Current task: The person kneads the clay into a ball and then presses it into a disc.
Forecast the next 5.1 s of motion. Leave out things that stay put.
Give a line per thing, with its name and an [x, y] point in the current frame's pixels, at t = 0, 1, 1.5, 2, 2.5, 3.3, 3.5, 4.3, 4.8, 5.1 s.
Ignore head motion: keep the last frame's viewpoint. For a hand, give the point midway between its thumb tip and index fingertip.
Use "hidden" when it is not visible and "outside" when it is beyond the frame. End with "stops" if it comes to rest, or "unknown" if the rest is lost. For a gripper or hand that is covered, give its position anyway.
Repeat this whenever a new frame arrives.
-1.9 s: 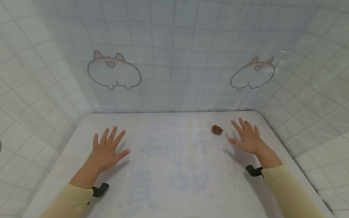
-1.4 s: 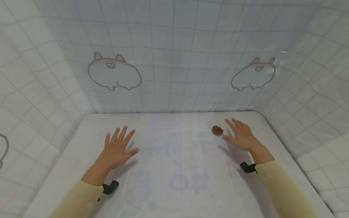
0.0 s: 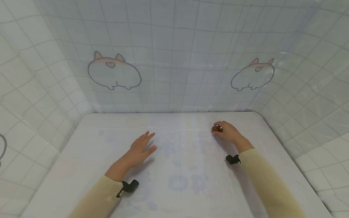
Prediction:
brown clay lump: [216, 129] [211, 129] [201, 131] [188, 134] [175, 142] [176, 147] [179, 149] stops
left hand: [150, 141] [162, 134] [167, 132] [166, 127] [164, 124] [166, 126] [169, 128] [162, 125] [167, 125] [170, 128]
right hand: [210, 129] [204, 129] [196, 132] [183, 135] [170, 142] [178, 126] [182, 120] [178, 130] [183, 129] [183, 125]

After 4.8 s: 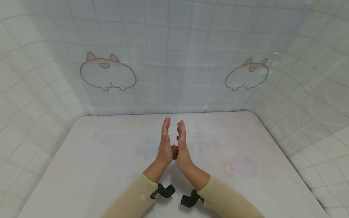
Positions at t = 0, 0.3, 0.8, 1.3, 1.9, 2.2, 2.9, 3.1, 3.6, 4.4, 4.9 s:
brown clay lump: [174, 152] [175, 151] [175, 146] [174, 145] [173, 146] [175, 145] [173, 140] [172, 141] [172, 141] [177, 142] [173, 142]
left hand: [162, 125] [165, 128] [165, 129] [160, 126] [161, 120] [165, 122] [161, 122] [159, 120] [160, 115] [167, 123] [161, 119]
right hand: [178, 129] [177, 125] [178, 117] [174, 121] [173, 127] [176, 124] [172, 115] [170, 119] [170, 126] [179, 115] [173, 121]

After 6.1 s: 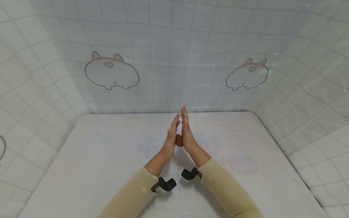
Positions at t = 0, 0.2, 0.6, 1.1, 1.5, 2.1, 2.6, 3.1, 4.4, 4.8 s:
left hand: [169, 121] [165, 118] [159, 115] [165, 116] [170, 121] unknown
right hand: [181, 113] [177, 115] [172, 121] [173, 123] [178, 115] [174, 116] [172, 122] [179, 121] [174, 119] [172, 123]

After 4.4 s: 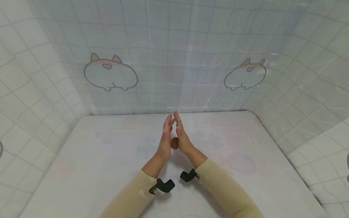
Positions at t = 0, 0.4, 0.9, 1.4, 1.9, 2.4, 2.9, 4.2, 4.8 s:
left hand: [163, 121] [160, 117] [165, 120] [172, 128] [167, 125] [162, 120] stops
right hand: [172, 119] [170, 124] [176, 119] [183, 113] [177, 117] [172, 123] [174, 125] [173, 121] [175, 123]

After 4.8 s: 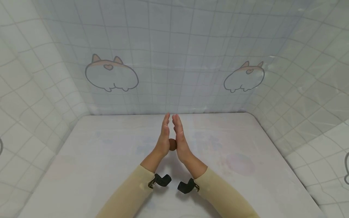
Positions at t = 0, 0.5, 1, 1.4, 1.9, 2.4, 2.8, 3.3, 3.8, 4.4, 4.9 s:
left hand: [162, 119] [168, 127] [163, 123] [159, 117] [165, 119] [171, 126] [168, 126] [164, 122] [163, 118] [170, 124] [162, 122]
right hand: [174, 123] [179, 117] [173, 117] [170, 122] [175, 121] [180, 115] [180, 115] [174, 122] [174, 125] [177, 117] [172, 121]

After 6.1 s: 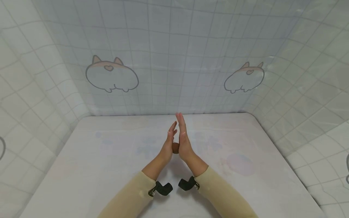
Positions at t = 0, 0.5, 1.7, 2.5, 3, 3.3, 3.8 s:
left hand: [167, 126] [166, 127] [162, 121] [163, 127] [156, 121] [156, 119] [162, 123]
right hand: [177, 123] [174, 120] [171, 127] [171, 122] [167, 127] [165, 131] [170, 128]

